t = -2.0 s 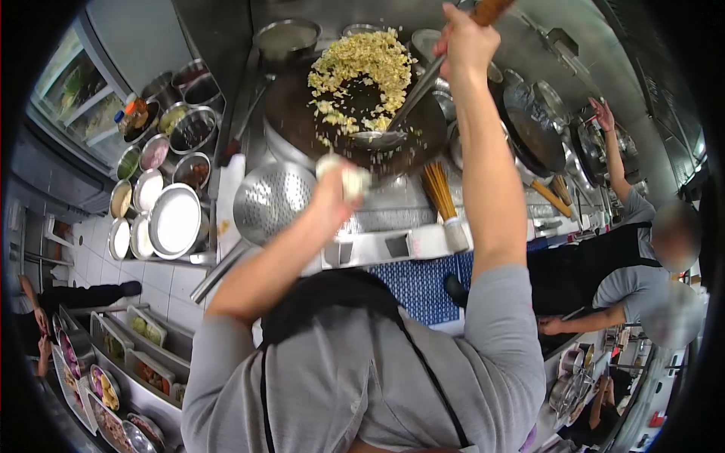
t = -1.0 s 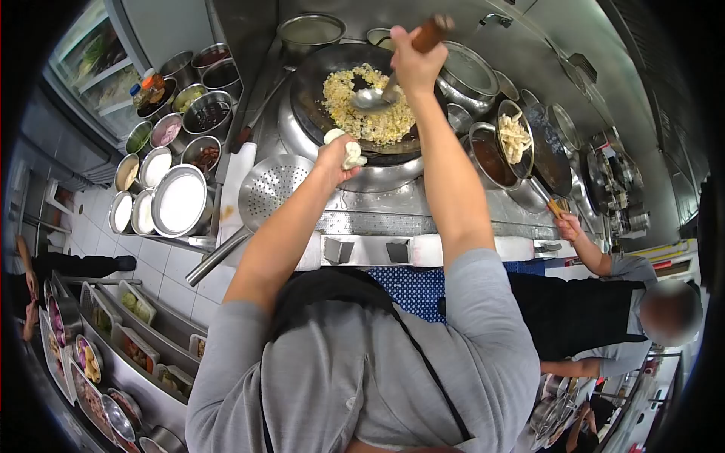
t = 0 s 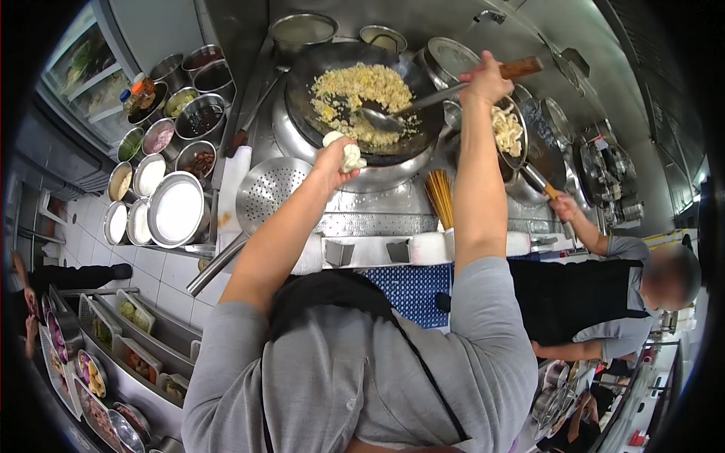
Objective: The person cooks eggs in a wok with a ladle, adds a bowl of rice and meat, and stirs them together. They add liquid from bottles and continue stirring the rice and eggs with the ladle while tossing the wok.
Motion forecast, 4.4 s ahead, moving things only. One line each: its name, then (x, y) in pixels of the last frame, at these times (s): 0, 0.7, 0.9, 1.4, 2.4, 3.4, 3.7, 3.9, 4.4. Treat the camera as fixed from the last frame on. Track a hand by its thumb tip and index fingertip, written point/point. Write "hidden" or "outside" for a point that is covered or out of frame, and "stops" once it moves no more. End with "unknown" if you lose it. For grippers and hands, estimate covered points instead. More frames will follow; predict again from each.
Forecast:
large black wok: (362, 100) (361, 125) (363, 114) (362, 111) (370, 106) (371, 101) (368, 100) (367, 103) (361, 98)
metal ladle with wooden handle: (444, 94) (427, 62) (430, 91) (419, 130) (455, 81) (399, 95) (417, 115) (432, 91) (437, 119)
white folded cloth: (347, 152) (345, 209) (350, 166) (352, 164) (348, 151) stops
left hand: (352, 141)/(354, 146) (350, 196)/(352, 195) (355, 156)/(356, 156) (355, 154)/(361, 155) (350, 141)/(353, 145) stops
right hand: (486, 55)/(486, 69) outside/(465, 10) (456, 1)/(461, 23) (443, 91)/(445, 118) (489, 8)/(497, 28) (406, 74)/(413, 92) (426, 87)/(433, 107) (454, 49)/(459, 69) (466, 88)/(471, 109)

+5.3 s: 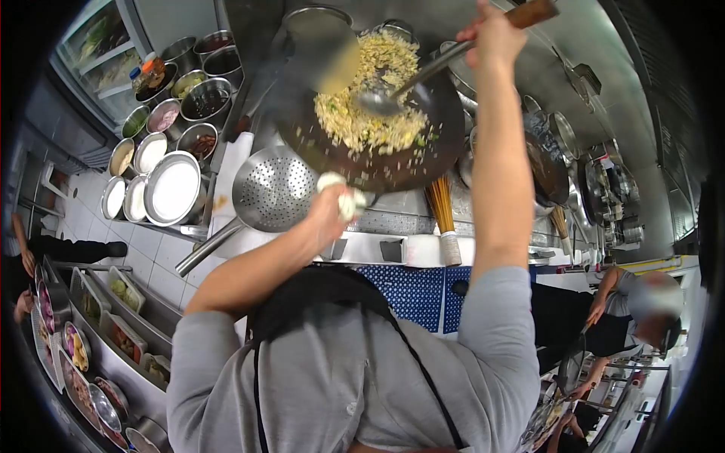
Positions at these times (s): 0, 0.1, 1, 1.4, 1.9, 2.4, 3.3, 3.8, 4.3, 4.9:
large black wok: (369, 116) (362, 116) (364, 94) (363, 94) (361, 92) (365, 94) (356, 119) (363, 100) (360, 91) (377, 107)
metal ladle with wooden handle: (449, 55) (467, 68) (412, 73) (415, 63) (400, 103) (426, 92) (473, 89) (395, 175) (411, 159) (437, 178)
white folded cloth: (343, 197) (354, 193) (349, 145) (348, 146) (348, 145) (348, 146) (358, 182) (358, 147) (358, 147) (359, 154)
left hand: (348, 185)/(352, 181) (358, 178)/(362, 174) (354, 135)/(355, 138) (354, 133)/(355, 138) (354, 135)/(355, 140) (355, 136)/(357, 142) (361, 166)/(364, 168) (356, 136)/(361, 140) (362, 133)/(365, 138) (359, 138)/(365, 143)
right hand: (481, 1)/(489, 17) outside/(512, 9) (426, 29)/(432, 46) (425, 19)/(435, 35) (419, 80)/(424, 102) (453, 61)/(458, 82) (507, 10)/(522, 32) (408, 199)/(397, 193) (394, 196)/(408, 179) (457, 199)/(455, 181)

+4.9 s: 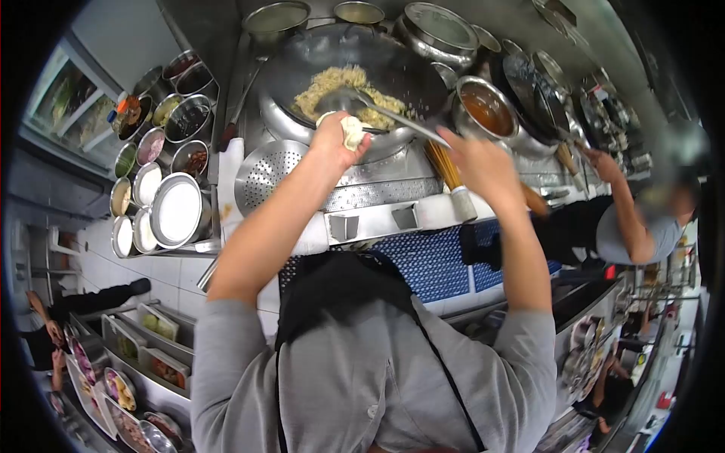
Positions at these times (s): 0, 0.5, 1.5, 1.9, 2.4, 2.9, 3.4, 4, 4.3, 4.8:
large black wok: (353, 79) (360, 78) (350, 73) (339, 70) (344, 64) (349, 71) (360, 84) (361, 80) (357, 70) (342, 71)
metal ladle with wooden handle: (431, 134) (455, 149) (431, 48) (402, 129) (400, 124) (404, 111) (448, 135) (434, 128) (421, 95) (391, 67)
white folded cloth: (348, 129) (346, 136) (337, 122) (342, 125) (343, 126) (347, 127) (350, 152) (339, 131) (345, 149) (339, 124)
left hand: (345, 114)/(351, 117) (345, 119)/(351, 119) (339, 112)/(342, 114) (342, 110)/(347, 116) (346, 111)/(349, 117) (349, 117)/(353, 118) (355, 135)/(358, 135) (342, 119)/(346, 121) (348, 141)/(350, 139) (341, 113)/(343, 115)
right hand: (455, 150)/(450, 133) (481, 165)/(470, 144) (438, 58)/(429, 39) (419, 131)/(406, 123) (414, 123)/(401, 115) (413, 122)/(416, 132) (487, 165)/(481, 143) (465, 148)/(461, 129) (438, 128)/(440, 106) (393, 70)/(391, 63)

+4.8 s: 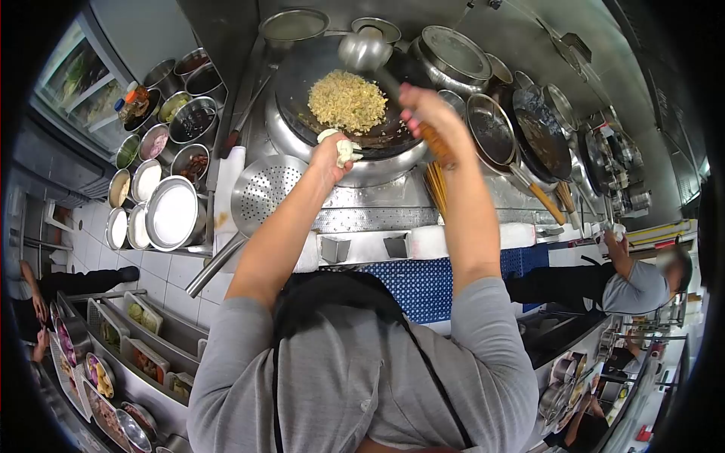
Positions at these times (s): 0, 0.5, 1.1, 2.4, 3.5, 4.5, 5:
large black wok: (351, 93) (357, 90) (360, 103) (345, 106) (353, 90) (380, 111) (393, 119)
metal ladle with wooden handle: (400, 96) (388, 113) (437, 120) (429, 126) (404, 132) (461, 172) (475, 155)
white folded cloth: (342, 147) (342, 151) (363, 174) (344, 166) (347, 151) (361, 166) (372, 172)
left hand: (345, 136)/(347, 139) (347, 135)/(349, 141) (363, 157)/(368, 157) (343, 155)/(346, 152) (346, 141)/(350, 143) (358, 146)/(369, 151) (372, 153)/(378, 155)
right hand: (402, 100)/(401, 91) (387, 113)/(386, 106) (454, 161)/(462, 150) (442, 178)/(447, 137) (404, 146)/(414, 147) (484, 195)/(480, 172) (484, 161)/(487, 148)

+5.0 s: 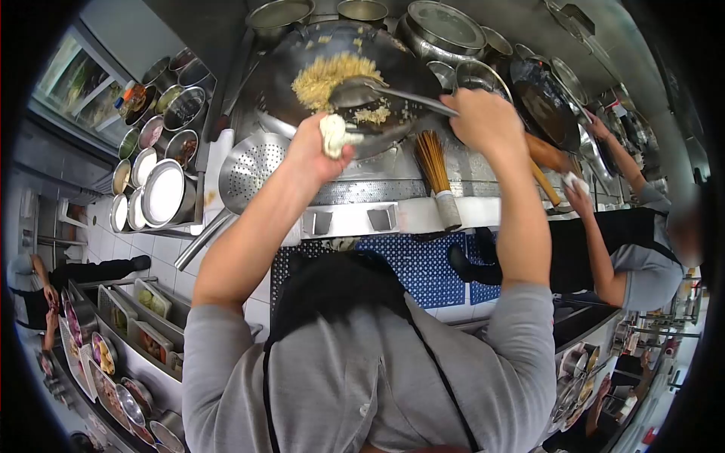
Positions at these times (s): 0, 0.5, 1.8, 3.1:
large black wok: (349, 79) (344, 82) (339, 136) (289, 109)
metal ladle with wooden handle: (444, 109) (450, 122) (299, 214) (299, 192)
white folded cloth: (332, 134) (305, 144) (265, 189) (264, 157)
left hand: (331, 115)/(337, 117) (310, 126)/(314, 131) (276, 171)/(278, 176) (266, 139)/(274, 144)
right hand: (454, 113)/(457, 100) (454, 164)/(458, 130) (377, 242)/(382, 228) (276, 192)/(263, 198)

